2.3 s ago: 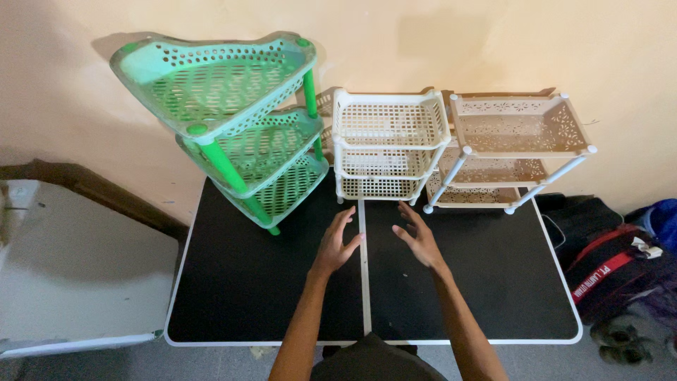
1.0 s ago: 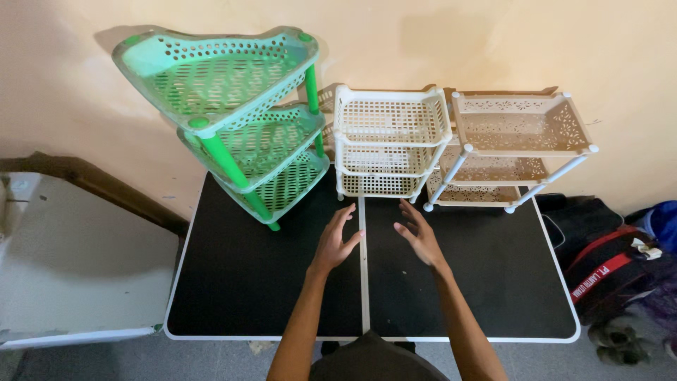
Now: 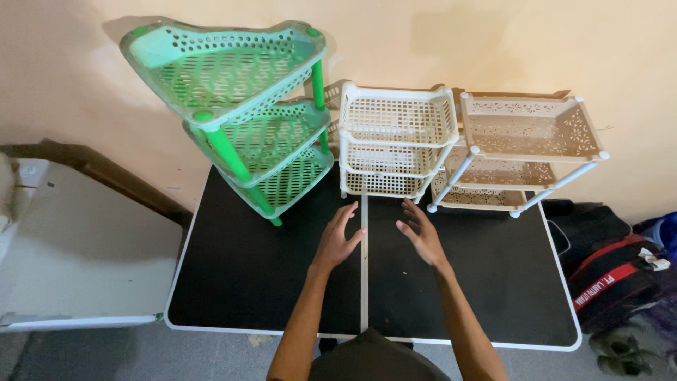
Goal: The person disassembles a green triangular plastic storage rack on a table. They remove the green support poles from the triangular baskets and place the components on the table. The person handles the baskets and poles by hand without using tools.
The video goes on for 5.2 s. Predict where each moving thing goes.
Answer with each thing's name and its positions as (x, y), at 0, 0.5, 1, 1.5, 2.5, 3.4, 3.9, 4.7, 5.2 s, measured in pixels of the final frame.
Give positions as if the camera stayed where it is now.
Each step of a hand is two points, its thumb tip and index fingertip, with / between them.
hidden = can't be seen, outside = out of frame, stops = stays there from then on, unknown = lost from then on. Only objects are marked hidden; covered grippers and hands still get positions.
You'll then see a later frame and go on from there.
green triangular basket with capped corners: (224, 73) (224, 73) (224, 73) (233, 57) (196, 123) (365, 153) (388, 149) (401, 164) (401, 185)
green tiered corner rack: (271, 161) (271, 161) (271, 161) (260, 145) (234, 218) (350, 240) (310, 239) (275, 242) (253, 231)
green support pole: hidden hidden (166, 96) (180, 94) hidden hidden hidden (321, 118) (321, 119)
left hand: (366, 231)/(354, 201) (276, 166)/(270, 146) (152, 50)/(111, 27) (157, 59)/(124, 33) (86, 103)/(34, 66) (263, 125)/(235, 88) (309, 69)/(278, 27) (360, 173)/(363, 152) (388, 220)/(380, 183)
right hand: (398, 224)/(408, 199) (383, 142)/(390, 117) (297, 26)/(333, 9) (322, 30)/(335, 20) (319, 88)/(334, 81) (465, 123)/(475, 119) (379, 285)/(358, 195) (378, 222)/(391, 195) (383, 211)/(391, 180)

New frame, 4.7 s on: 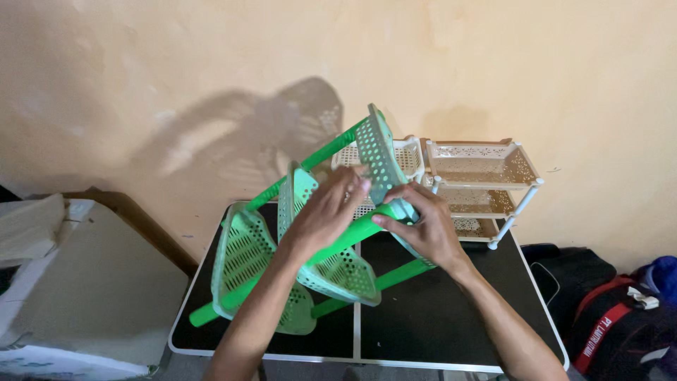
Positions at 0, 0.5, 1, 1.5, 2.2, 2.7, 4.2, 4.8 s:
green triangular basket with capped corners: (387, 175) (390, 195) (398, 231) (400, 233) (404, 252) (410, 264) (427, 261) (418, 260)
green tiered corner rack: (291, 254) (272, 248) (268, 273) (270, 268) (255, 250) (259, 262) (306, 253) (301, 266)
green support pole: (330, 148) (330, 151) (334, 180) (338, 178) (354, 180) (351, 189) (355, 180) (340, 194)
left hand: (359, 185)/(361, 175) (383, 229)/(375, 197) (373, 233)/(363, 207) (373, 240)/(367, 209) (383, 294)/(391, 262) (383, 312)/(389, 284) (411, 330)/(419, 310) (407, 329)/(418, 312)
right hand: (374, 222)/(383, 202) (378, 218)/(383, 193) (393, 213)/(394, 201) (395, 220)/(394, 206) (393, 168)/(396, 169) (386, 186)/(395, 192) (388, 177)/(397, 173) (373, 193)/(379, 181)

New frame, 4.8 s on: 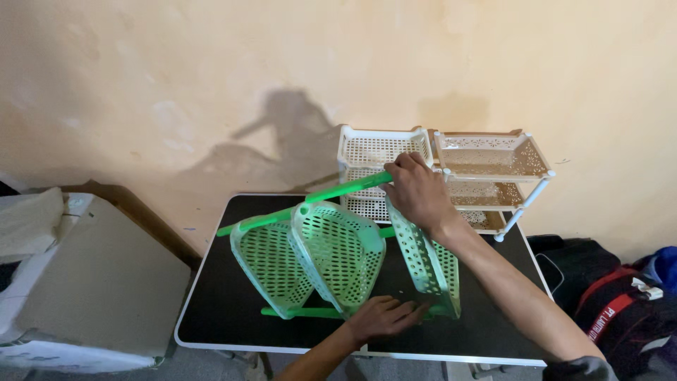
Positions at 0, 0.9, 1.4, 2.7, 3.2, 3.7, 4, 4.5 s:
green triangular basket with capped corners: (428, 254) (424, 263) (427, 252) (432, 250) (431, 252) (424, 279) (421, 284) (413, 246)
green tiered corner rack: (309, 259) (311, 251) (309, 257) (311, 253) (312, 253) (310, 256) (310, 253) (310, 243)
green support pole: (349, 187) (350, 196) (363, 205) (372, 212) (374, 212) (385, 228) (394, 229) (351, 205)
left hand: (416, 322)/(427, 305) (410, 324)/(428, 312) (413, 324)/(427, 316) (415, 332)/(421, 317) (393, 303)/(382, 297) (337, 229)/(320, 211) (333, 228)/(323, 203) (311, 221)/(314, 203)
right hand: (383, 187)/(390, 174) (382, 198)/(392, 189) (336, 211)/(323, 186) (330, 237)/(307, 196) (326, 234)/(316, 211) (343, 244)/(317, 205) (339, 248)/(317, 202) (396, 199)/(410, 174)

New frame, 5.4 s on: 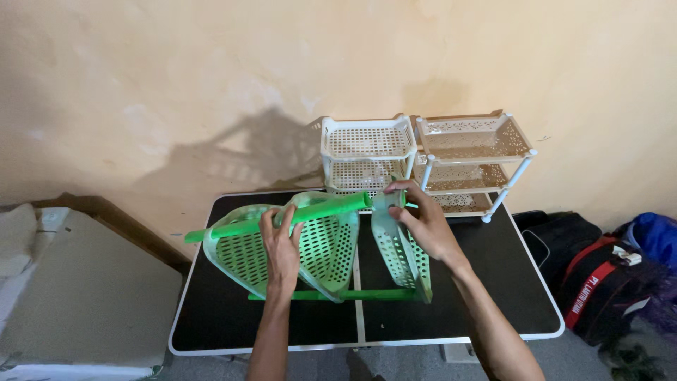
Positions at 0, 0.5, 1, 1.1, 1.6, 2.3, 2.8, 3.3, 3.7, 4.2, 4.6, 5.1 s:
green triangular basket with capped corners: (402, 243) (396, 239) (395, 260) (396, 262) (413, 271) (433, 269) (431, 263) (432, 251) (433, 256) (434, 259) (422, 259) (415, 257)
green tiered corner rack: (291, 249) (284, 237) (280, 235) (280, 235) (300, 241) (318, 249) (322, 256) (319, 260) (319, 264) (321, 266) (311, 266) (307, 266)
green support pole: (333, 206) (304, 245) (306, 289) (308, 295) (320, 314) (352, 334) (389, 342) (412, 328) (405, 337) (408, 339) (399, 338) (390, 340)
left hand: (303, 226)/(294, 206) (279, 250)/(274, 237) (278, 274)/(272, 267) (278, 276)/(272, 269) (298, 294)/(287, 286) (330, 333)/(310, 306) (365, 333)/(320, 303) (380, 331)/(350, 291) (350, 306)/(332, 286) (352, 227)/(336, 198) (358, 192)/(346, 173) (348, 183)/(334, 177)
right hand: (390, 211)/(386, 190) (426, 197)/(423, 179) (424, 168)/(421, 185) (422, 166)/(421, 181) (431, 169)/(423, 180) (423, 159)/(416, 166) (383, 169)/(394, 167) (372, 177)/(376, 165) (377, 183)/(384, 176) (378, 183)/(385, 173) (365, 188)/(370, 177) (366, 180)/(358, 166)

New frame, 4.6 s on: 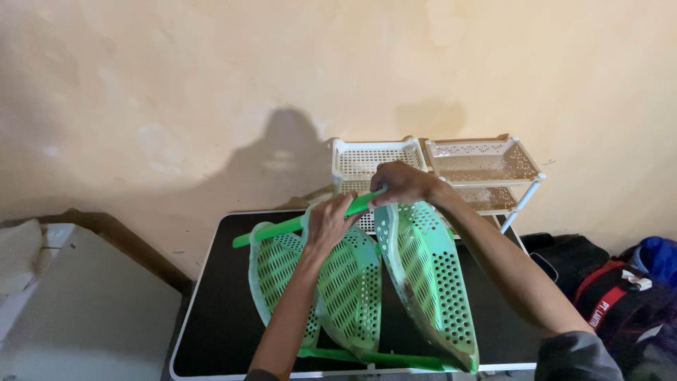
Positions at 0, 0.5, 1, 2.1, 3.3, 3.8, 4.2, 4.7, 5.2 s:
green triangular basket with capped corners: (428, 279) (421, 278) (416, 281) (414, 279) (367, 273) (360, 265) (344, 252) (314, 221) (305, 220)
green tiered corner rack: (317, 286) (314, 286) (314, 282) (312, 281) (287, 288) (271, 280) (265, 288) (298, 319) (290, 315)
green support pole: (407, 361) (398, 360) (389, 373) (398, 372) (348, 367) (345, 374) (325, 363) (255, 314) (232, 311)
left hand: (365, 212)/(354, 193) (355, 203)/(341, 197) (343, 201)/(332, 188) (336, 198)/(325, 188) (307, 196)/(302, 183) (350, 335)/(323, 303) (351, 359)/(330, 346) (254, 307)/(236, 274) (240, 291)/(237, 273)
right hand: (372, 209)/(376, 198) (373, 201)/(365, 187) (356, 164)/(361, 181) (377, 161)/(364, 160) (414, 237)/(413, 227) (406, 231)/(406, 219) (397, 225)/(400, 212) (388, 220)/(387, 191) (386, 224)/(378, 228)

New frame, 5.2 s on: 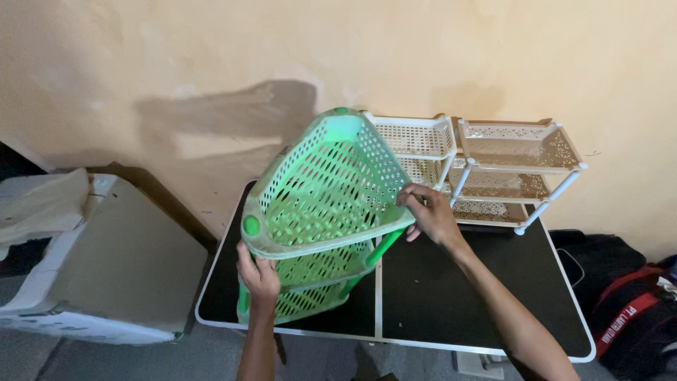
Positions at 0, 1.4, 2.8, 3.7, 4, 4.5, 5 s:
green triangular basket with capped corners: (326, 188) (314, 179) (418, 169) (439, 240) (434, 241) (429, 266) (449, 257)
green tiered corner rack: (305, 277) (295, 255) (288, 236) stops
green support pole: (252, 259) (283, 244) stops
left hand: (260, 250)/(258, 234) (372, 259)/(357, 246) (367, 275)/(368, 262) (379, 249)/(374, 233) (378, 239)/(378, 222) (418, 240)/(432, 210) (379, 260)/(365, 245)
right hand: (406, 200)/(397, 203) (366, 216)/(367, 218) (446, 242)/(446, 240) (557, 259)/(531, 239) (529, 254)/(514, 243) (469, 267)/(468, 253) (497, 270)/(489, 263)

